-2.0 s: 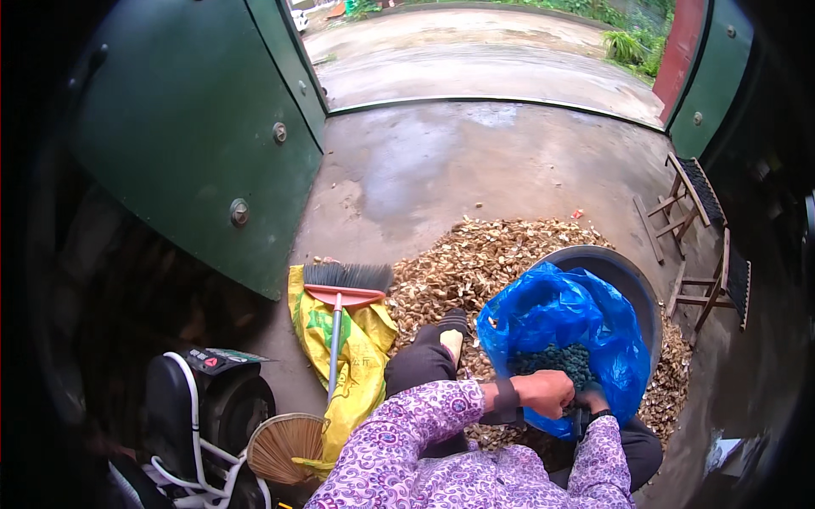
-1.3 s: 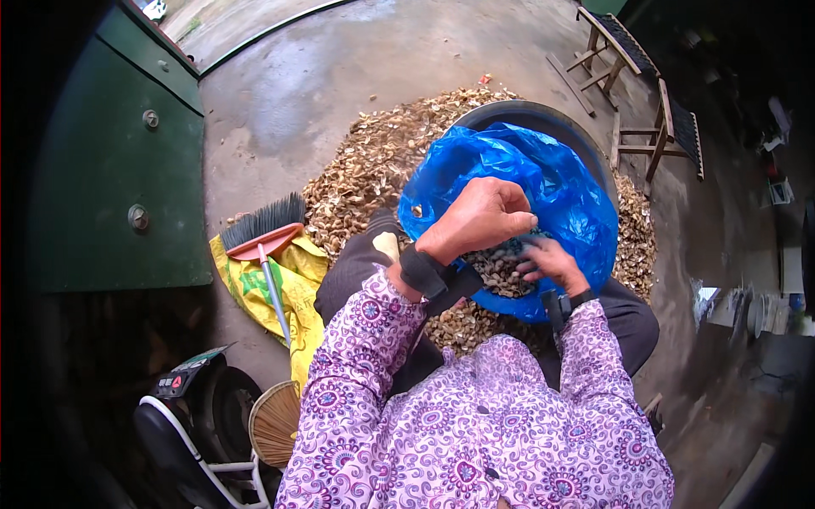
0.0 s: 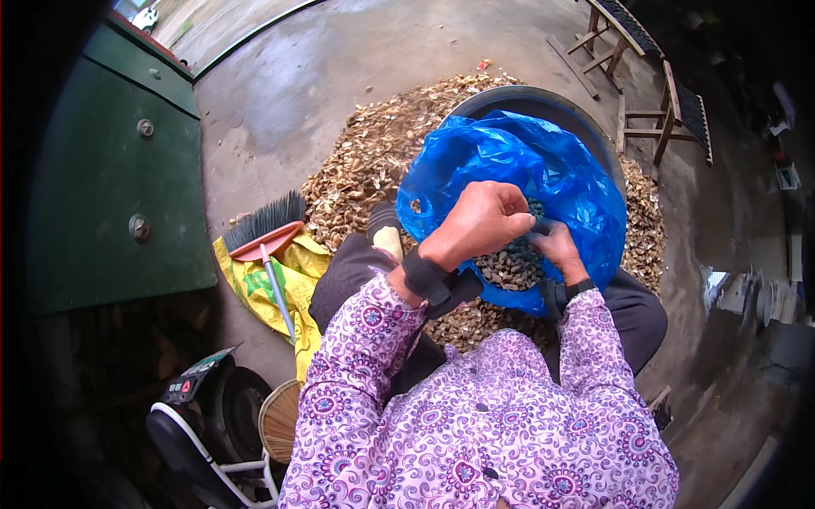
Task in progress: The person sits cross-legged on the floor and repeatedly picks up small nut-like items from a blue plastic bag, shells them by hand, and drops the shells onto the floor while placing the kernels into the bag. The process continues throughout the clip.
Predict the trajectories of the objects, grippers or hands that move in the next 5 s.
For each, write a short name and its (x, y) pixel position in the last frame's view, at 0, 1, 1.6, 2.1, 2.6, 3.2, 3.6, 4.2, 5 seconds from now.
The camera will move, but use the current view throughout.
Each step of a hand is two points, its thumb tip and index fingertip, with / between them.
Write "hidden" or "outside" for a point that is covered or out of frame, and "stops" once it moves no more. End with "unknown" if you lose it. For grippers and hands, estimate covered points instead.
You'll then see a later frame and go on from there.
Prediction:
left hand: (531, 220)/(522, 214) (556, 241)/(553, 237) (553, 243)/(551, 241) (548, 254)/(547, 249) (547, 241)/(545, 239) (534, 233)/(533, 233) (525, 251)/(527, 247) (525, 206)/(522, 207) (539, 208)/(535, 210)
right hand: (526, 233)/(528, 229) (559, 241)/(551, 233) (557, 245)/(550, 239) (554, 255)/(551, 248) (548, 244)/(543, 242) (558, 234)/(552, 234) (552, 251)/(548, 248) (528, 223)/(524, 211) (520, 240)/(516, 230)

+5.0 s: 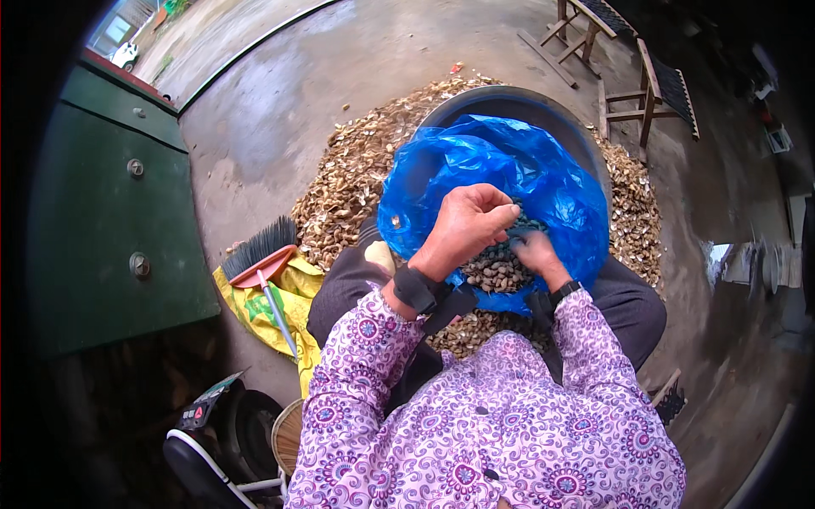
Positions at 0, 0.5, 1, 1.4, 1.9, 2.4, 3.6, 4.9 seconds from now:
left hand: (515, 210)/(513, 212) (495, 207)/(494, 210) (517, 209)/(515, 210) (503, 228)/(503, 224) (521, 243)/(516, 241) (523, 248)/(518, 245) (519, 258)/(518, 254) (508, 243)/(502, 237)
right hand: (508, 241)/(504, 231) (493, 221)/(494, 219) (503, 272)/(508, 270) (522, 245)/(515, 246) (524, 244)/(515, 241) (524, 250)/(516, 247) (521, 257)/(518, 254) (498, 263)/(495, 250)

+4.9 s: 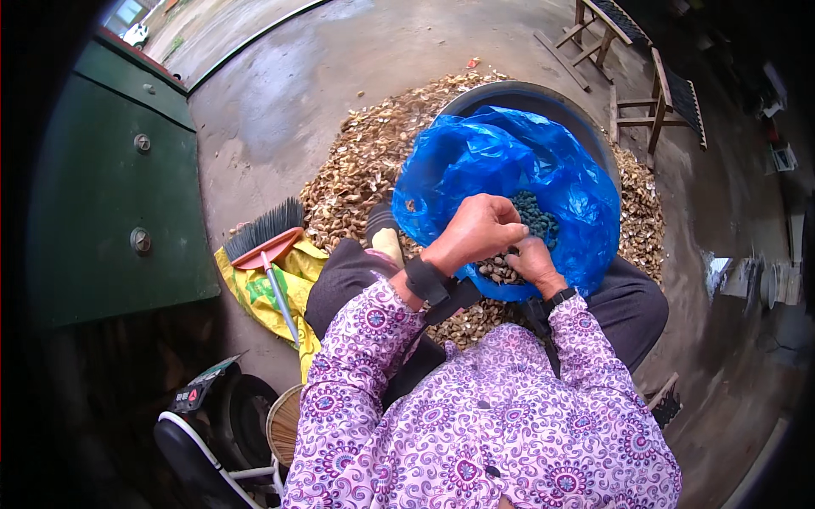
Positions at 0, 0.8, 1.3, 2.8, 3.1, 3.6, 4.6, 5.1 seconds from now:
peanut pod: hidden (523, 236) (526, 237) (525, 233) (541, 228) hidden hidden hidden
left hand: (523, 231)/(516, 226) (526, 241)/(521, 236) (531, 242)/(526, 240) (521, 230)/(518, 236) (516, 227)/(514, 229) (510, 286)/(503, 283) (523, 229)/(516, 233) (523, 227)/(517, 231)
right hand: (506, 255)/(504, 242) (527, 239)/(521, 235) (530, 241)/(524, 239) (531, 239)/(523, 239) (547, 227)/(539, 228) (533, 252)/(529, 248) (545, 240)/(544, 231) (528, 268)/(532, 260)

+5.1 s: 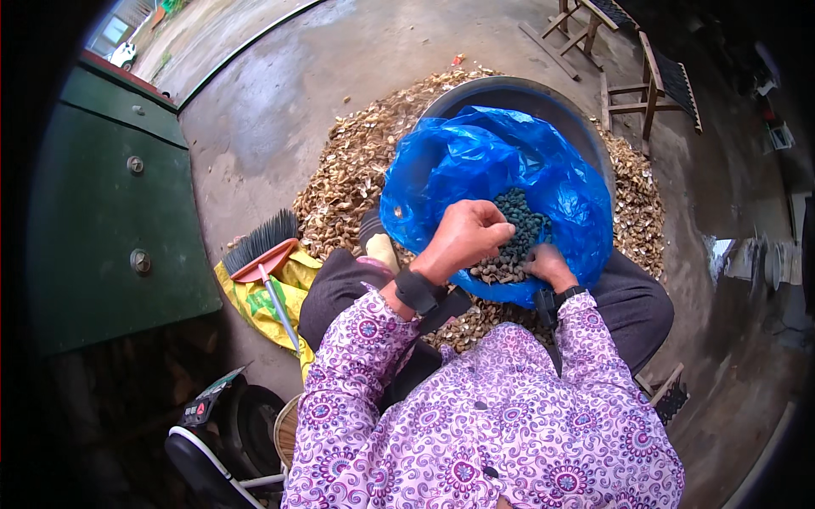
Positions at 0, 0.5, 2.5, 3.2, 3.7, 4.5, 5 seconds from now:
peanut pod: hidden hidden (506, 246) (512, 242) (520, 223) hidden hidden
peanut pod: hidden hidden hidden hidden hidden (485, 241) (507, 242)
left hand: (511, 228)/(506, 232) (498, 215)/(495, 221) (511, 254)/(506, 252) (511, 242)/(508, 243) (515, 232)/(516, 227) (478, 255)/(483, 244) (505, 241)/(504, 238)
right hand: (524, 265)/(529, 256) (528, 228)/(532, 222) (513, 253)/(509, 253) (520, 242)/(513, 245) (529, 229)/(525, 221) (493, 247)/(493, 240) (514, 242)/(511, 245)

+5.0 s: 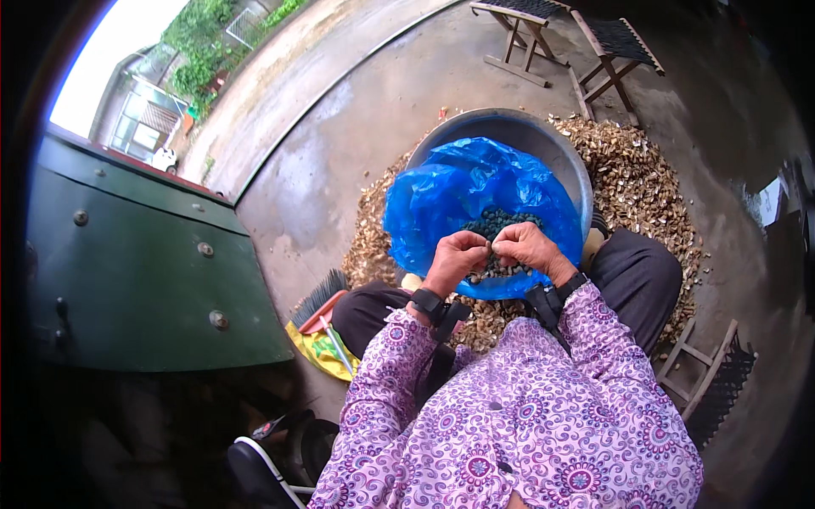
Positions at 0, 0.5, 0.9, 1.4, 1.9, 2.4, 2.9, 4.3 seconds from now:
peanut pod: (490, 248) (503, 237) (504, 233) (498, 233) (488, 229) (484, 234) hidden hidden
left hand: (487, 248)/(487, 246) (503, 240)/(502, 235) (506, 234)/(505, 232) (500, 238)/(497, 234) (489, 231)/(487, 232) (478, 235)/(480, 230) (460, 225)/(459, 224) (456, 219)/(460, 221)
right hand: (496, 246)/(496, 250) (507, 235)/(503, 239) (510, 234)/(504, 239) (509, 239)/(498, 240) (492, 235)/(488, 234) (490, 228)/(486, 233) (488, 229)/(491, 228) (517, 238)/(516, 225)

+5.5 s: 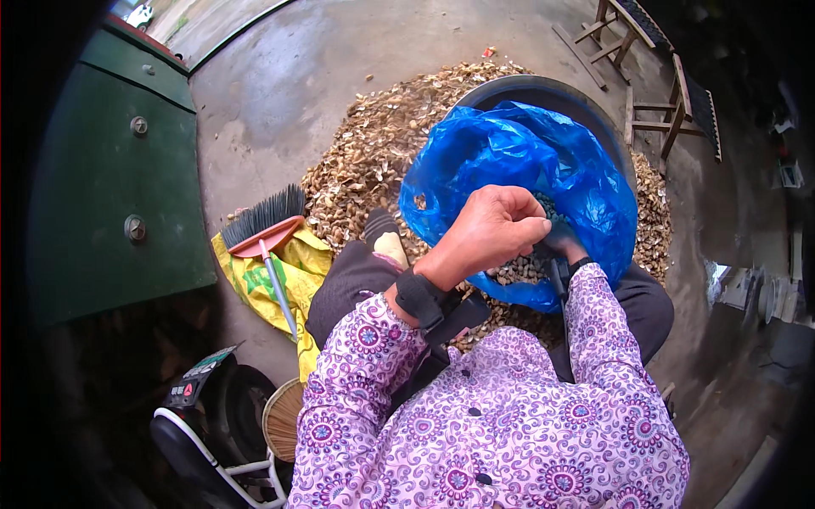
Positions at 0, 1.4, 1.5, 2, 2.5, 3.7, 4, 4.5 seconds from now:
left hand: (546, 226)/(543, 225) (538, 226)/(526, 228) (544, 235)/(535, 246) (549, 233)/(543, 225) (548, 242)/(545, 237) (538, 262)/(534, 256) (541, 249)/(535, 247) (545, 251)/(544, 247)
right hand: (529, 237)/(531, 225) (534, 246)/(543, 236) (539, 250)/(549, 237) (549, 244)/(542, 231) (553, 245)/(545, 237) (538, 262)/(537, 258) (544, 251)/(540, 245) (550, 239)/(544, 259)

